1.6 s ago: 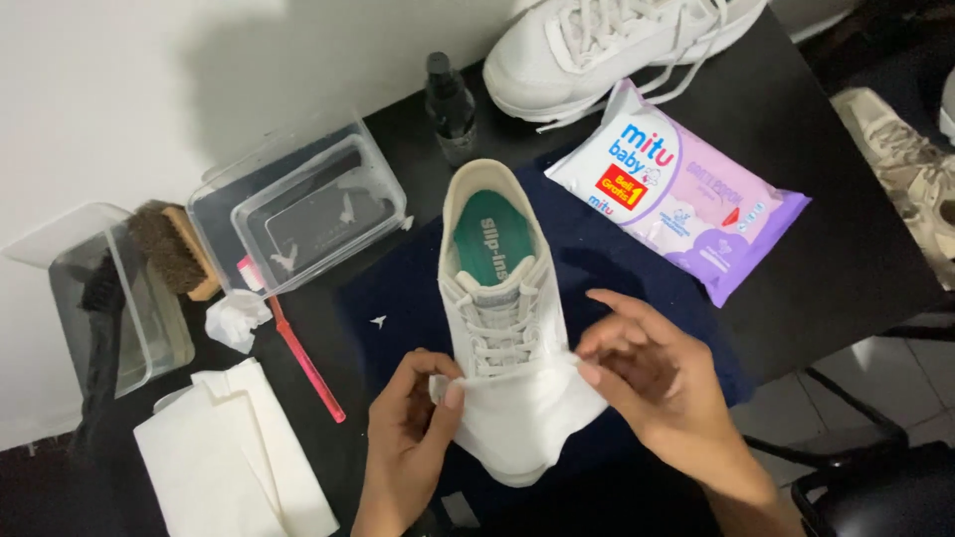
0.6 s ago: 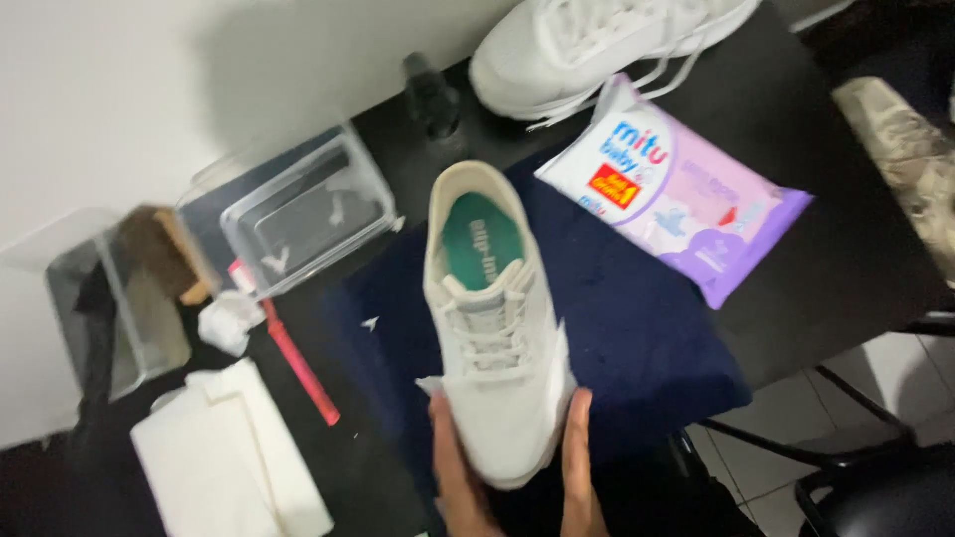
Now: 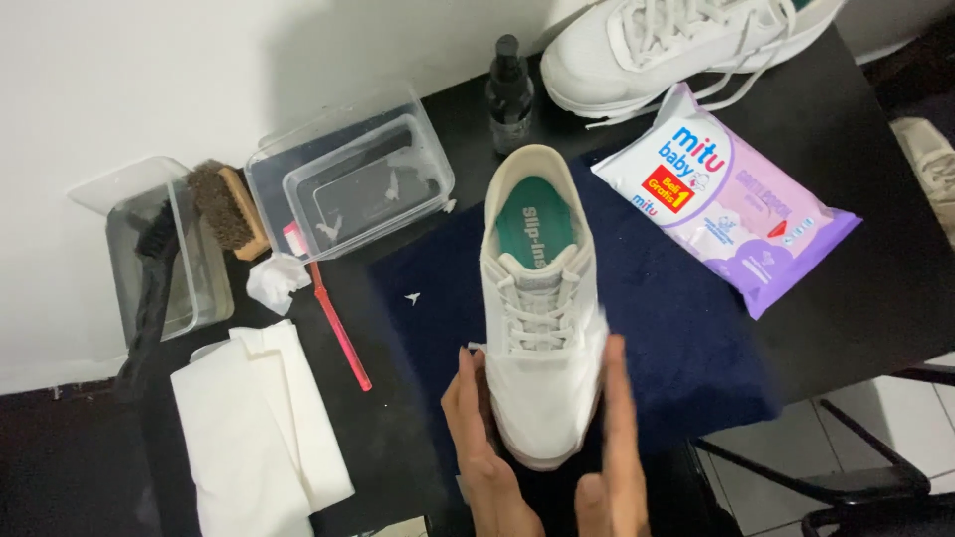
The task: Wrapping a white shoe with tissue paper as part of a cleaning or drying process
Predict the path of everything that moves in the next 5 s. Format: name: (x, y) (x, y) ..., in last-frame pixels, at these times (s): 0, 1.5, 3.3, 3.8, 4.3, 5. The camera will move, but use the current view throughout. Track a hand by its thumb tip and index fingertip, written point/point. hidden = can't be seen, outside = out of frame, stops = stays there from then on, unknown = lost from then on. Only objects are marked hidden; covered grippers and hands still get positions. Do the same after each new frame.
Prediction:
white sneaker with green insole: (539, 309) (538, 307) (531, 283) (545, 280) (546, 278) (547, 289)
thin white tissue sheet: (543, 400) (543, 404) (542, 373) (563, 371) (560, 370) (553, 382)
left hand: (475, 464)/(458, 360) (505, 452)/(472, 387) (508, 425)/(487, 377) (538, 436)/(510, 371) (544, 424)/(496, 357) (548, 392)/(460, 270)
right hand: (587, 470)/(614, 344) (583, 471)/(613, 365) (661, 485)/(679, 409) (683, 496)/(679, 405) (629, 477)/(656, 369) (561, 411)/(614, 252)

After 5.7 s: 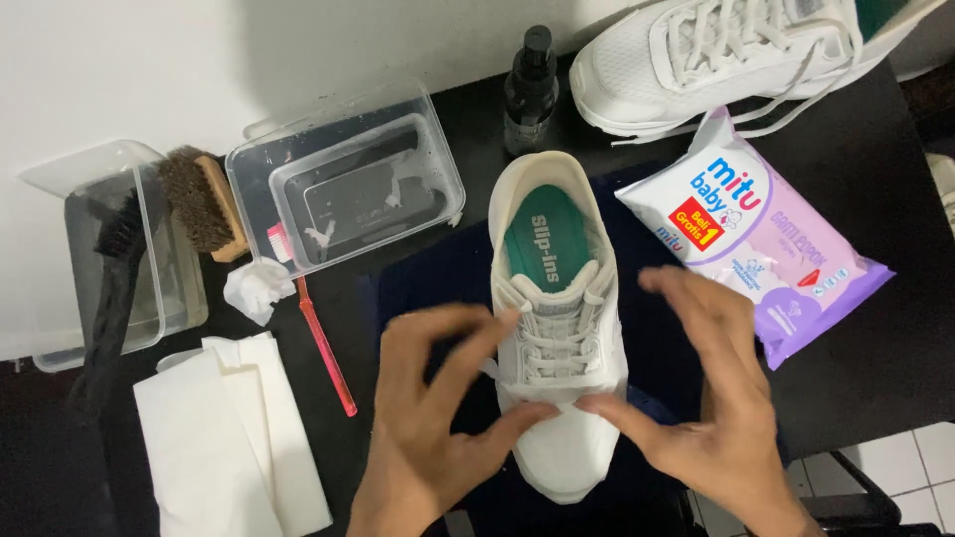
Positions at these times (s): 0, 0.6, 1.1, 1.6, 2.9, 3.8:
left hand: (553, 393)/(509, 314) (552, 400)/(439, 258) (531, 401)/(455, 276) (529, 429)/(492, 335) (492, 446)/(487, 360) (484, 378)/(477, 358)
right hand: (586, 398)/(660, 285) (564, 415)/(623, 268) (585, 402)/(620, 275) (602, 408)/(651, 325) (664, 376)/(658, 352) (647, 388)/(641, 361)

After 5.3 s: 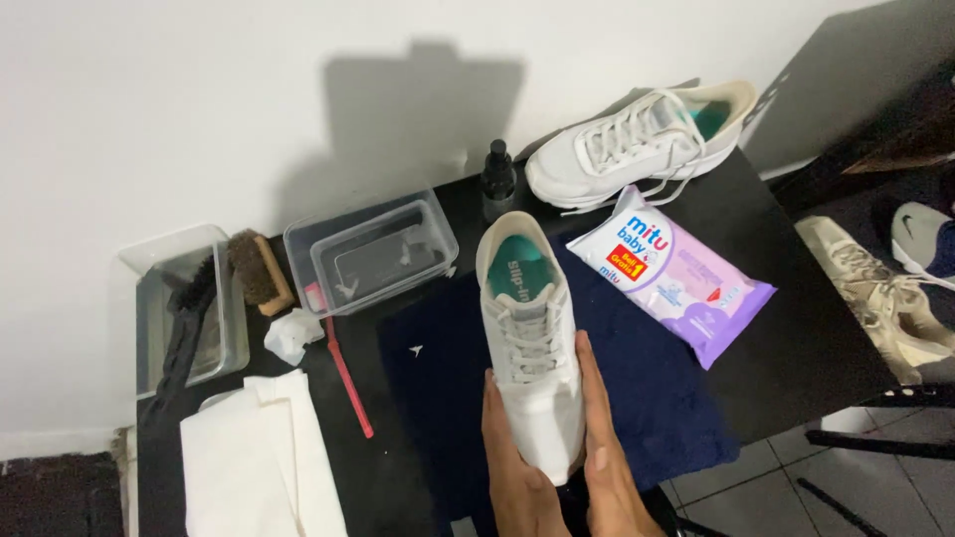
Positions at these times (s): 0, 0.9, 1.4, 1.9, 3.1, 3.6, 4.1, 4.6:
left hand: (527, 470)/(488, 385) (521, 375)/(477, 320) (520, 380)/(476, 317) (524, 397)/(476, 318) (519, 387)/(472, 316) (522, 386)/(476, 315) (486, 406)/(465, 357) (528, 452)/(504, 416)
right hand: (593, 394)/(577, 341) (547, 378)/(584, 288) (535, 395)/(572, 284) (593, 406)/(574, 381) (608, 492)/(607, 454) (588, 488)/(575, 436) (589, 484)/(589, 456) (598, 429)/(608, 377)

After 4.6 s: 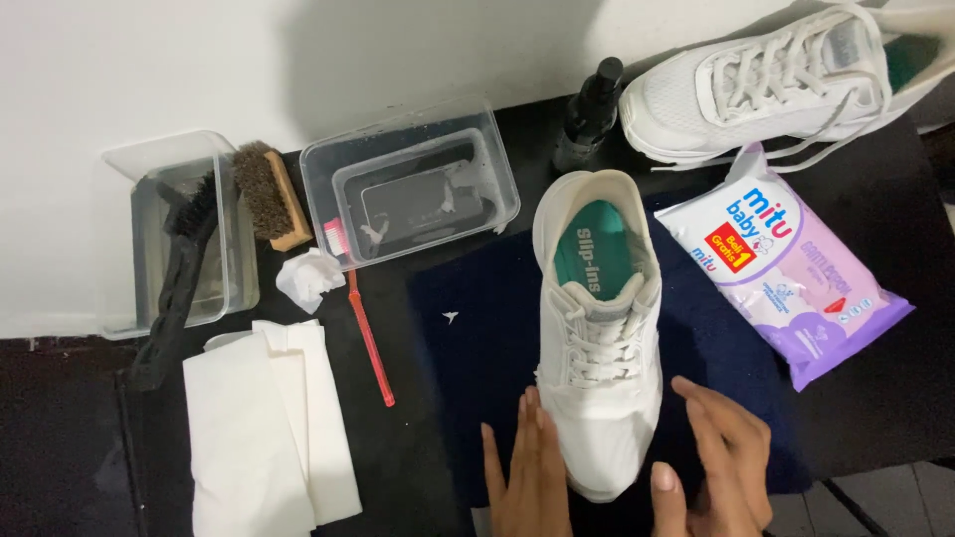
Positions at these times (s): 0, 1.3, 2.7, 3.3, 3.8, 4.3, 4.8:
left hand: (561, 450)/(542, 414) (583, 446)/(542, 460) (583, 477)/(581, 399) (526, 521)/(537, 375) outside/(509, 378) outside/(501, 372) (519, 409)/(505, 308)
right hand: (666, 466)/(688, 403) (628, 532)/(632, 464) (633, 517)/(637, 427) (686, 467)/(682, 379) (623, 494)/(672, 368) (644, 497)/(713, 386) (563, 505)/(695, 420)

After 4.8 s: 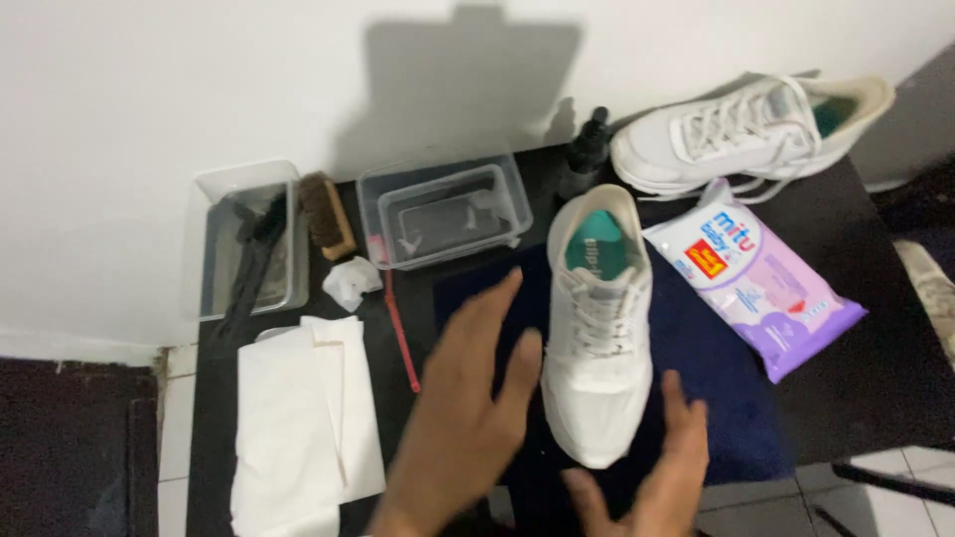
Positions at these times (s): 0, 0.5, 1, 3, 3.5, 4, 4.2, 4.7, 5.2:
white sneaker with green insole: (597, 325) (602, 329) (641, 330) (290, 421) stops
thin white tissue sheet: (595, 409) (595, 411) (667, 412) hidden hidden hidden hidden hidden hidden
folded white tissue sheet: (286, 433) (286, 433) (286, 433) (286, 433) (277, 438) (267, 453) (287, 447) (273, 457) (267, 457)
left hand: (533, 341)/(522, 276) (618, 214)/(599, 178) (565, 214)/(594, 197) (489, 492)/(494, 461) unknown
right hand: (568, 472)/(677, 390) (515, 463)/(671, 369) (787, 384)/(792, 365) (302, 433)/(286, 446) (309, 431)/(309, 453) (264, 452)/(265, 475) (251, 462)/(247, 500) (228, 493)/(236, 493) (268, 481)/(278, 462)

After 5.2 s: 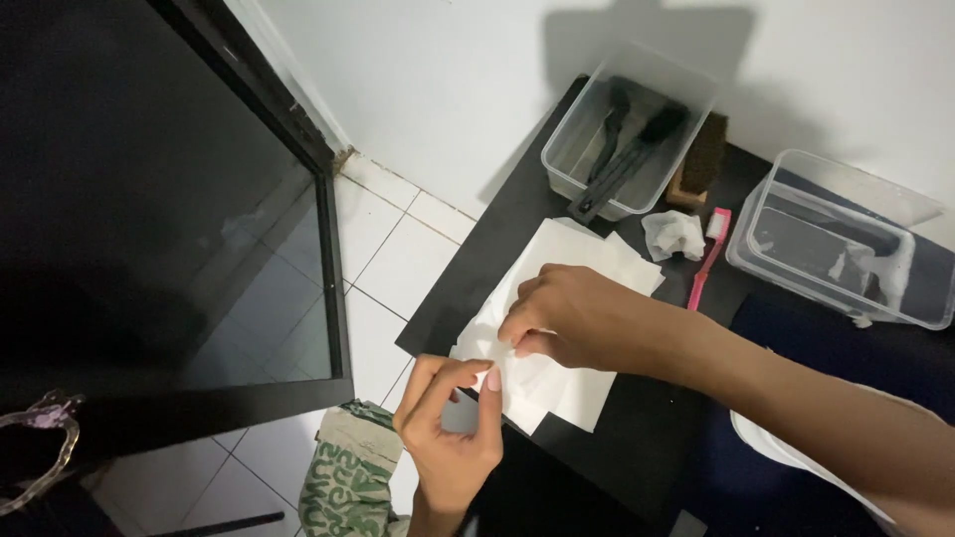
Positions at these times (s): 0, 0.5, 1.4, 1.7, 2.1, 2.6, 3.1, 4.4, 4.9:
folded white tissue sheet: (522, 328) (533, 343) (566, 354) (644, 427) outside outside (851, 389) outside outside
left hand: (492, 372)/(491, 369) (475, 385)/(435, 320) (446, 429)/(453, 315) (555, 399)/(564, 339) outside (709, 241)/(785, 219) (747, 383)/(756, 328) (846, 404)/(820, 346) (915, 211)/(859, 158)
right hand: (517, 349)/(554, 346) (515, 341)/(521, 346) (578, 349)/(570, 375) outside/(672, 504) outside outside (885, 455)/(892, 368) outside outside

